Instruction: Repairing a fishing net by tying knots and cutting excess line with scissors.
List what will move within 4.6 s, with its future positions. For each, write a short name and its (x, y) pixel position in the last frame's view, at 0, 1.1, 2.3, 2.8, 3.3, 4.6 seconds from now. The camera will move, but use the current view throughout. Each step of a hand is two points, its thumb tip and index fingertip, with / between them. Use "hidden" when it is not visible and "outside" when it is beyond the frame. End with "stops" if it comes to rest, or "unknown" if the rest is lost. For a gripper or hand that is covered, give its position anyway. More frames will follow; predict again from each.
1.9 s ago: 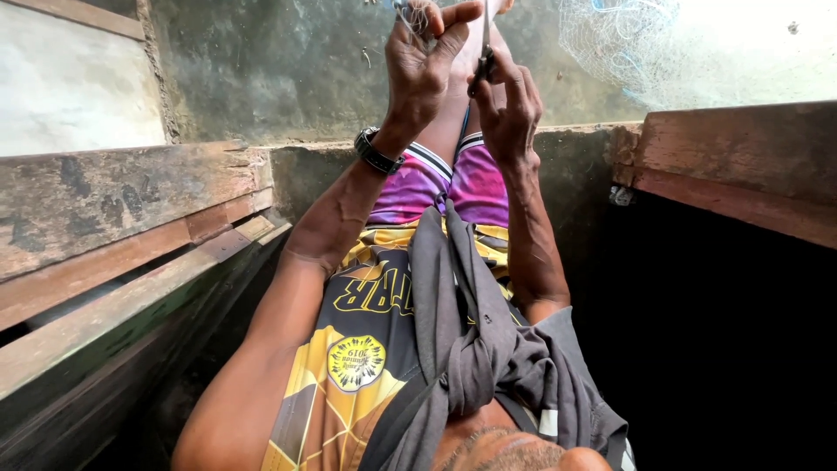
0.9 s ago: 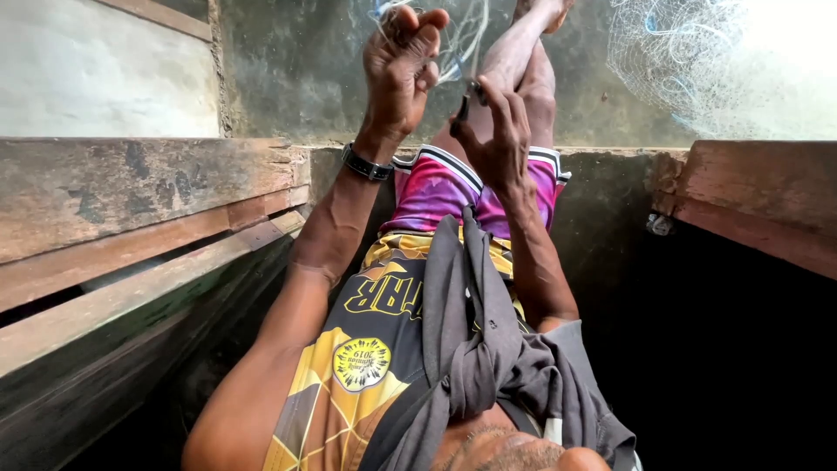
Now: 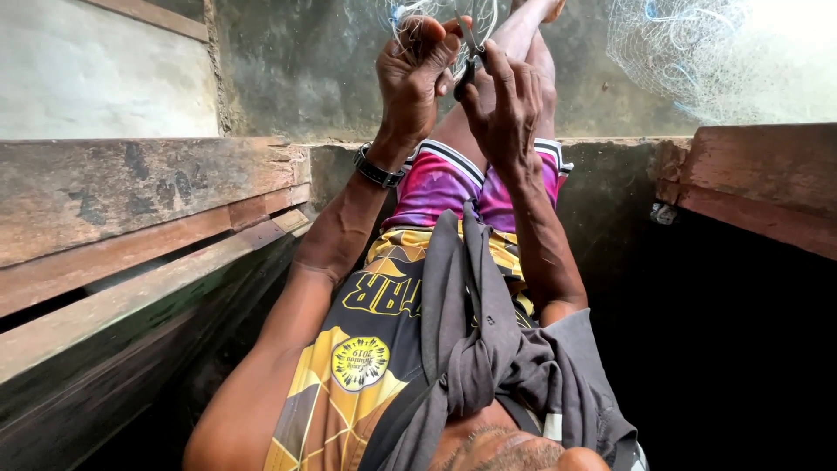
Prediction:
black-handled scissors: (469, 59) (592, 220) (559, 287) (559, 287) hidden hidden
clear fishing net with white cord: (434, 21) hidden hidden hidden (377, 67) outside
right hand: (466, 79)/(491, 45) (580, 215)/(599, 209) unknown

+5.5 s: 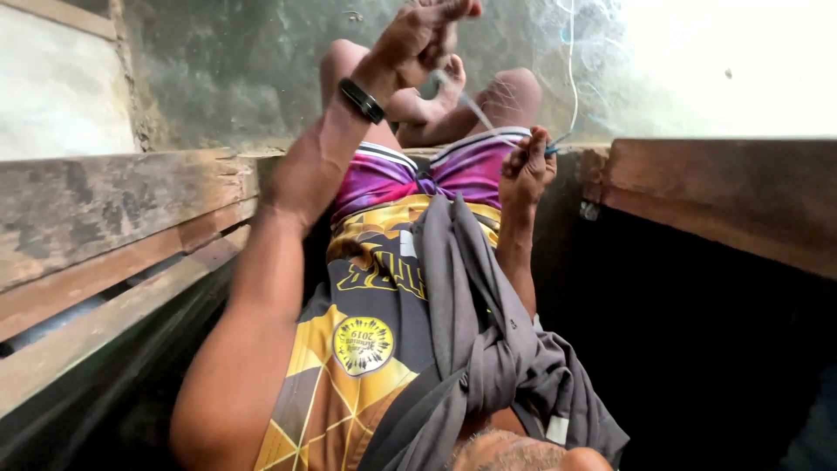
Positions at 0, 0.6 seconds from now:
blue netting needle: (543, 150) (511, 115)
clear fishing net with white cord: (451, 26) (384, 16)
left hand: (465, 6)/(474, 20) outside
right hand: (542, 135)/(533, 133) (499, 103)/(492, 103)

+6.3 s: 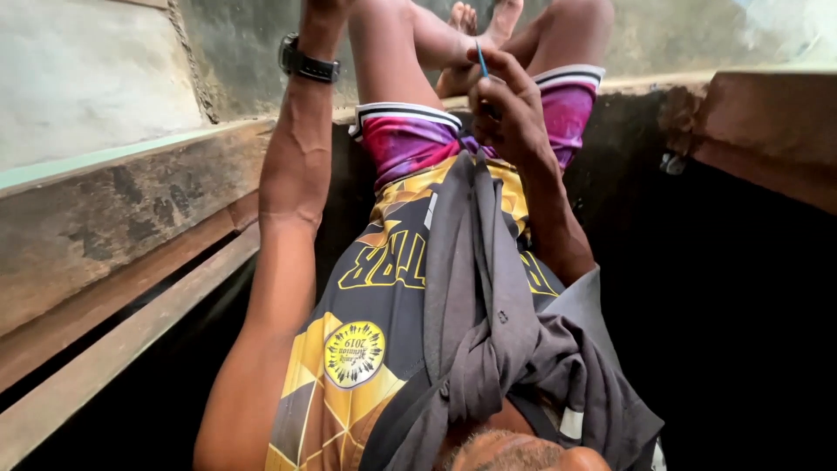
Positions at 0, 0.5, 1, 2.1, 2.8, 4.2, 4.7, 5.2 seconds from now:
blue netting needle: (483, 65) (477, 77) outside hidden outside (622, 37) outside outside
right hand: (478, 84)/(468, 56) (477, 89)/(478, 51) (541, 7)/outside (425, 115)/(413, 119) outside outside outside unknown

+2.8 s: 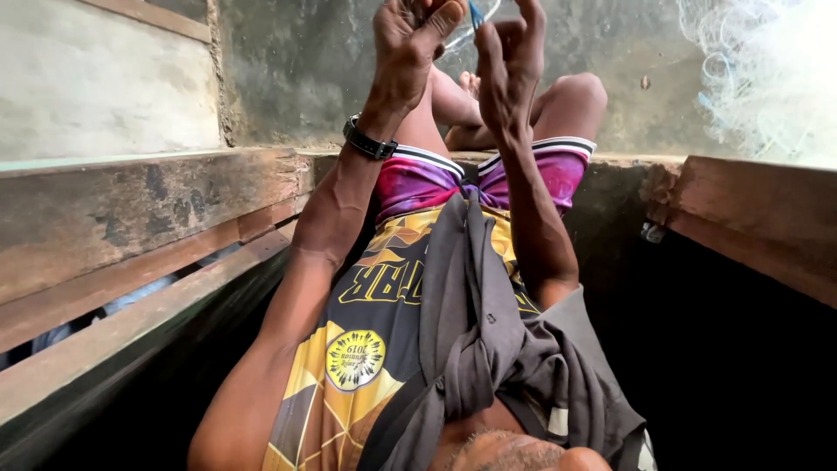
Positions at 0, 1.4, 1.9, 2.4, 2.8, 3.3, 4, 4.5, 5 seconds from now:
blue netting needle: (476, 17) (608, 108) (586, 67) (497, 32) (435, 7) outside (455, 9) (583, 23) (456, 182)
clear fishing net with white cord: (450, 24) hidden (410, 24) outside (410, 6) (424, 9) (412, 15) (436, 23) (451, 48)
right hand: (484, 24)/outside (574, 68)/(571, 73) (540, 25)/(548, 28) unknown

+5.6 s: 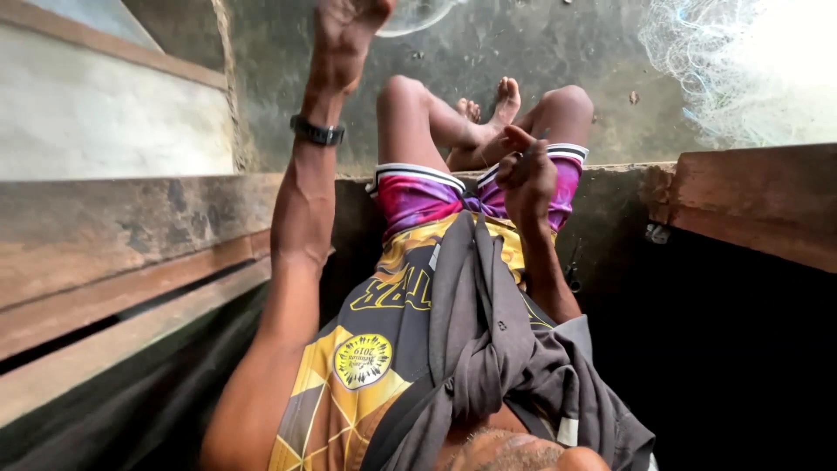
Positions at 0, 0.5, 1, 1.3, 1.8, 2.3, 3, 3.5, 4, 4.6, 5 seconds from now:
blue netting needle: (519, 156) (529, 158) (522, 164) (549, 94) (418, 14) (375, 240) (498, 27) (496, 132) (460, 173) (457, 180) (456, 179)
clear fishing net with white cord: (412, 16) outside (400, 24) (415, 34) (384, 34) (400, 25) (411, 40) (437, 57) (436, 77) (443, 87) (452, 88)
left hand: (393, 5)/(391, 12) outside (403, 42)/(393, 25) (406, 50)/(390, 35) (391, 59)/(378, 50) (408, 53)/(391, 45) (433, 66)/(423, 52) (427, 67)/(423, 56) (411, 79)/(429, 67) (415, 81)/(438, 69) (420, 83)/(448, 67)
right hand: (536, 142)/(508, 128) (547, 149)/(495, 141) (536, 149)/(503, 144) (541, 96)/(540, 91) (425, 0)/outside (393, 214)/(372, 217) (491, 42)/(490, 17) (486, 140)/(482, 130) (452, 167)/(451, 166) (451, 175)/(449, 170) (448, 176)/(449, 169)

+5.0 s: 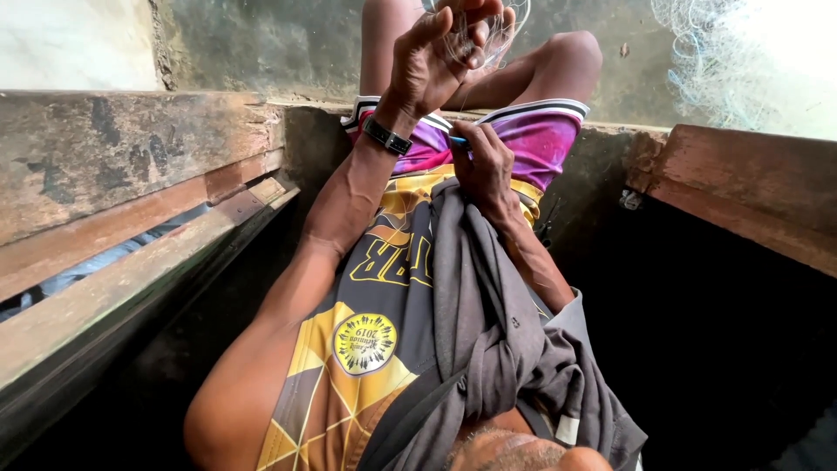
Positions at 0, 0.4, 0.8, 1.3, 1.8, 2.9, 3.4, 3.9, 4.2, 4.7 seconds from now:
blue netting needle: (460, 140) (467, 152) (459, 144) (448, 147) hidden outside outside outside outside hidden
clear fishing net with white cord: (484, 31) (495, 27) (492, 20) outside outside outside outside outside outside outside
left hand: (446, 19)/(482, 2) (472, 26)/(486, 14) (465, 26)/(479, 9) (495, 15)/outside outside outside outside outside outside outside
right hand: (452, 135)/(454, 127) (462, 141)/(457, 137) (454, 139)/(449, 132) (435, 156)/(447, 126) (483, 80)/(487, 21) outside outside outside outside outside

